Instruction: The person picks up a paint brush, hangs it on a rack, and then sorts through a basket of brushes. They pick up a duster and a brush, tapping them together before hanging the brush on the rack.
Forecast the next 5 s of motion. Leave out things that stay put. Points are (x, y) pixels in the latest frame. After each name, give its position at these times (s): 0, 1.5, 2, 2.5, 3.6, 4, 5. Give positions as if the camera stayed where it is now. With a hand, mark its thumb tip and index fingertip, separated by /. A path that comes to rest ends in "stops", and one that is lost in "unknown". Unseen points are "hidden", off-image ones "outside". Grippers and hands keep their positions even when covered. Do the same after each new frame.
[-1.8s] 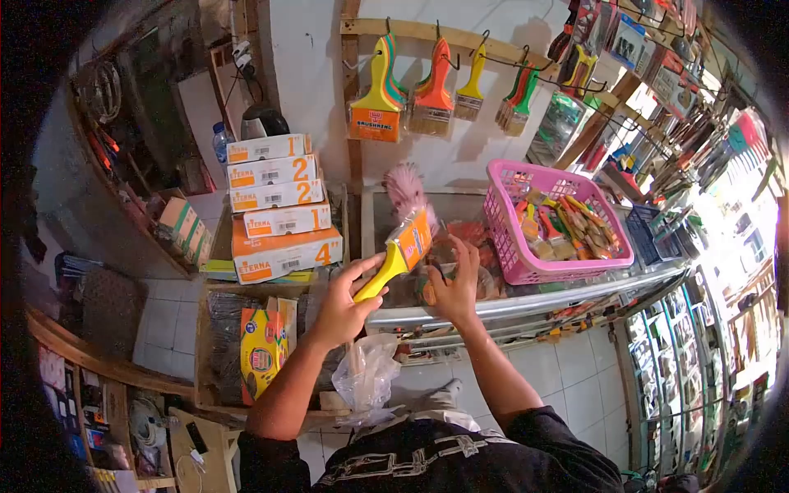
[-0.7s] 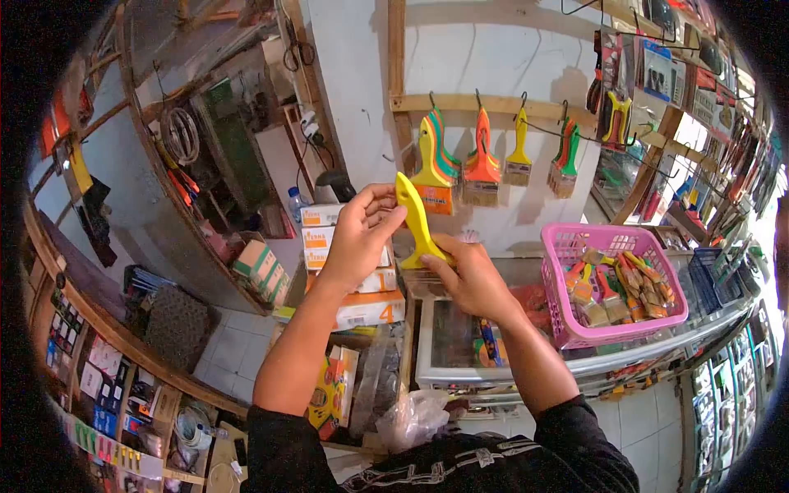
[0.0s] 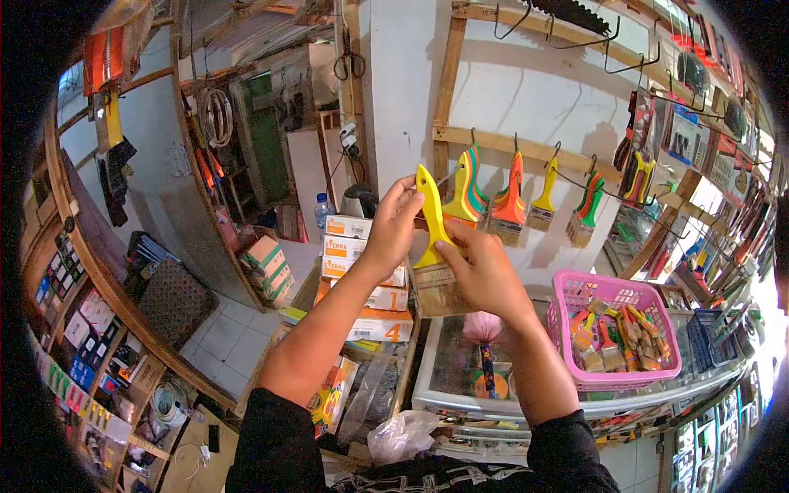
wide yellow paint brush: (435, 253) (461, 198) (457, 208) stops
wide orange paint brush: hidden hidden hidden hidden (659, 356) (660, 354) (672, 338)
left hand: (420, 191)/(426, 181) (462, 191)/(451, 181) (448, 240)/(446, 200) (525, 330)/(541, 302) (646, 366)/(656, 355) (646, 363)/(654, 361) (674, 318)/(676, 312)
right hand: (441, 246)/(440, 229) (455, 241)/(465, 202) (462, 275)/(475, 228) (526, 354)/(533, 313) (667, 358)/(668, 339) (668, 356)/(669, 339) (664, 365)/(667, 348)

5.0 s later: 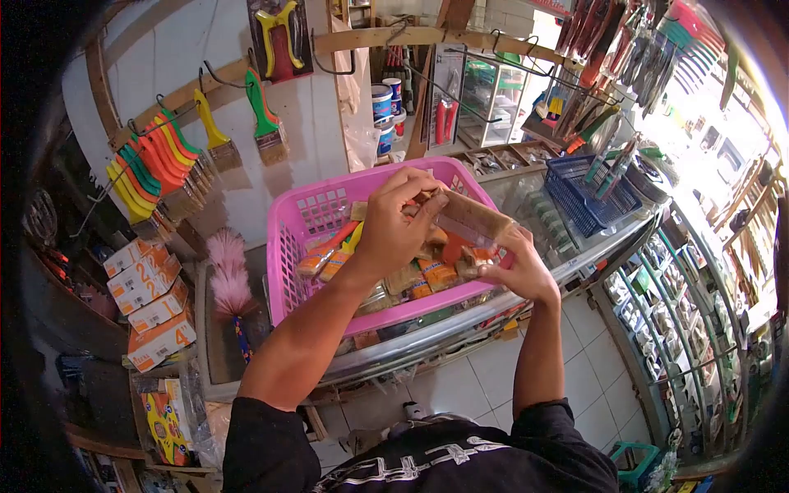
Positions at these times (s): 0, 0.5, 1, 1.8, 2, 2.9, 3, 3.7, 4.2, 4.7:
wide orange paint brush: (466, 229) (478, 229) (528, 242) (338, 379) (240, 390) (159, 389) (155, 388) (169, 369) (165, 374) (171, 382)
pink feather duster: (231, 283) (231, 283) (231, 283) (231, 283) (231, 283) (225, 286) (219, 291) (190, 320) (195, 333) (194, 347)
left hand: (443, 201)/(444, 189) (448, 201)/(448, 190) (481, 259)/(480, 248) (291, 405)/(351, 357) (161, 379)/(238, 344) (166, 412)/(155, 394) (161, 411)/(151, 393) (167, 385)/(158, 367) (157, 378)/(150, 357) (161, 385)/(152, 366)
right hand: (476, 271)/(480, 240) (474, 248)/(474, 239) (515, 265)/(505, 250) (377, 394)/(359, 360) (284, 375)/(254, 354) (237, 346)/(240, 319) (239, 338)/(246, 320) (240, 366)/(239, 347) (247, 377)/(244, 356) (247, 381)/(245, 362)

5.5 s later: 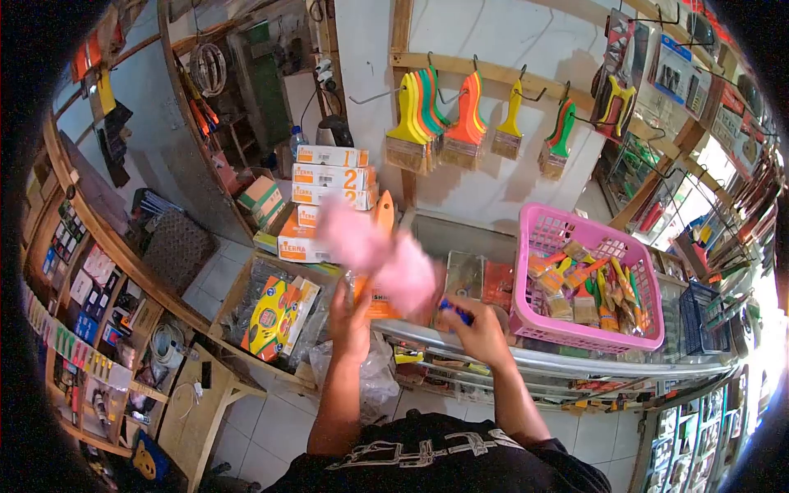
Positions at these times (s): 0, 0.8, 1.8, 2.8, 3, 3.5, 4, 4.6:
wide orange paint brush: (376, 274) (360, 270) (364, 257) (361, 254) (354, 207) (394, 228) (399, 287) (406, 268)
pink feather duster: (385, 259) (404, 234) (389, 252) (405, 256) (385, 273) (398, 271) (398, 244) (469, 199)
left hand: (366, 292)/(358, 269) (335, 274)/(343, 255) (314, 261)/(351, 236) (377, 270)/(352, 237) (368, 267)/(358, 250) (369, 275)/(366, 253) (381, 289)/(384, 263) (392, 294)/(391, 269)
right hand: (443, 313)/(444, 296) (447, 311)/(448, 295) (440, 326)/(442, 313) (460, 320)/(462, 316) (456, 329)/(458, 318) (468, 319)/(473, 306) (460, 315)/(463, 301) (475, 278)/(463, 282)

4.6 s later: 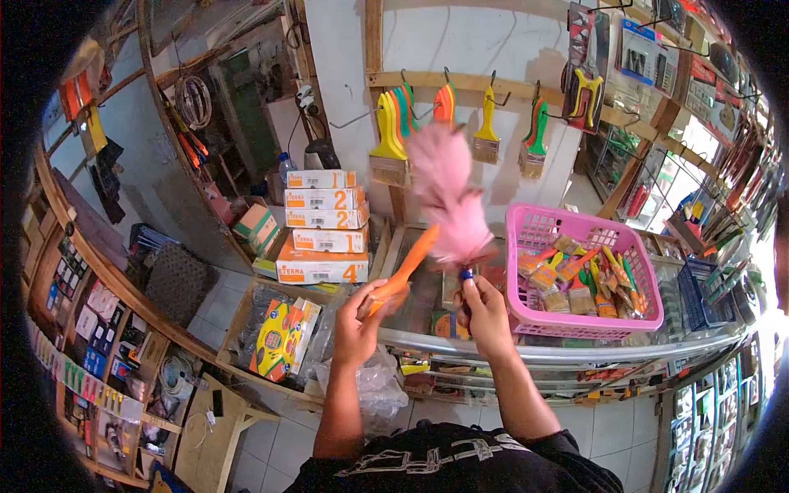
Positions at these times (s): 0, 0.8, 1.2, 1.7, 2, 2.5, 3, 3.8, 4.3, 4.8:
wide orange paint brush: (398, 279) (424, 325) (352, 239) (372, 235) (383, 299) (393, 275) (390, 260) (401, 269) (372, 315) (366, 299)
pink feather duster: (452, 207) (415, 234) (371, 297) (389, 271) (397, 260) (385, 260) (365, 285) (385, 282) (383, 294) (444, 261)
left hand: (387, 304)/(385, 281) (392, 293)/(407, 273) (332, 277)/(364, 250) (337, 266)/(376, 244) (349, 283)/(379, 261) (380, 290)/(387, 279) (375, 298)/(386, 291) (380, 308)/(395, 305) (353, 314)/(377, 318) (362, 312)/(372, 311)
right hand: (465, 280)/(455, 287) (427, 326)/(435, 315) (437, 344)/(436, 336) (445, 335)/(447, 322) (450, 324)/(452, 309) (437, 321)/(441, 310) (436, 326)/(438, 315) (447, 334)/(449, 336) (451, 333)/(451, 322) (461, 318)/(462, 313)

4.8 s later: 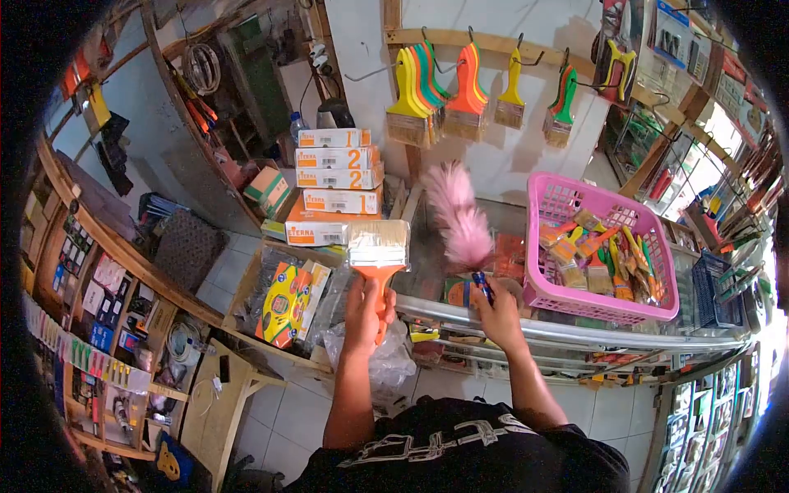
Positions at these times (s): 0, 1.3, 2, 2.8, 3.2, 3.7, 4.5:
wide orange paint brush: (378, 263) (381, 259) (382, 206) (369, 143) (375, 143) (393, 133) (414, 116)
left hand: (374, 277)/(385, 275) (353, 286)/(357, 265) (345, 166)/(333, 123) (348, 87)/(346, 65) (362, 85)/(366, 63) (384, 84)/(384, 56) (409, 85)/(397, 51)
right hand: (477, 288)/(479, 282) (420, 284)/(446, 238) (394, 234)/(412, 218) (368, 161)/(383, 146) (367, 166)/(381, 120) (396, 157)/(398, 119) (425, 140)/(432, 110)

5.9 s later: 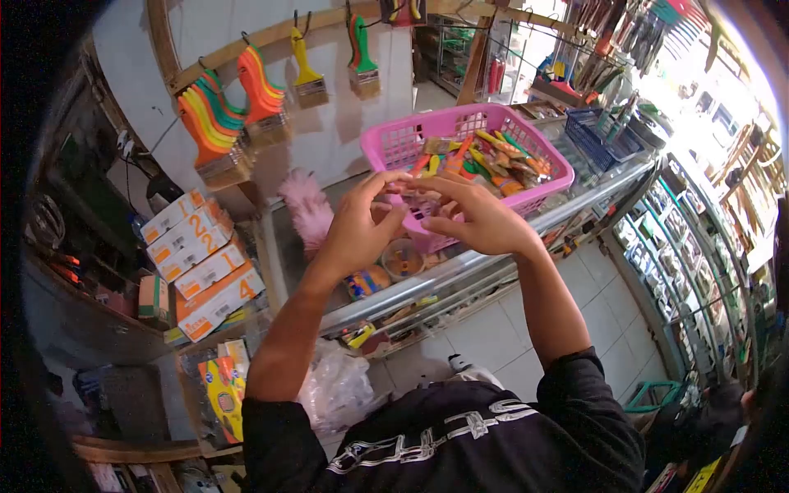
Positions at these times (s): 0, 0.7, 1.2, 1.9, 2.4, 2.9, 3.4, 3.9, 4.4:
small yellow paint brush: (429, 173) (429, 173) (429, 173) (423, 185) (426, 165) (443, 139) (459, 156) (466, 153) (465, 149)
left hand: (406, 209)/(409, 177) (438, 199)/(442, 177) (433, 208)/(430, 185) (426, 204)/(417, 181) (434, 182)/(415, 149) (435, 141)/(424, 136) (441, 135)/(434, 121) (449, 139)/(453, 121) (450, 144)/(449, 134)
right hand: (430, 223)/(414, 182) (517, 169)/(497, 153) (454, 174)/(431, 166) (442, 183)/(423, 179) (440, 162)/(427, 155) (450, 132)/(439, 134) (455, 144)/(436, 123) (462, 141)/(442, 119) (462, 136)/(458, 123)

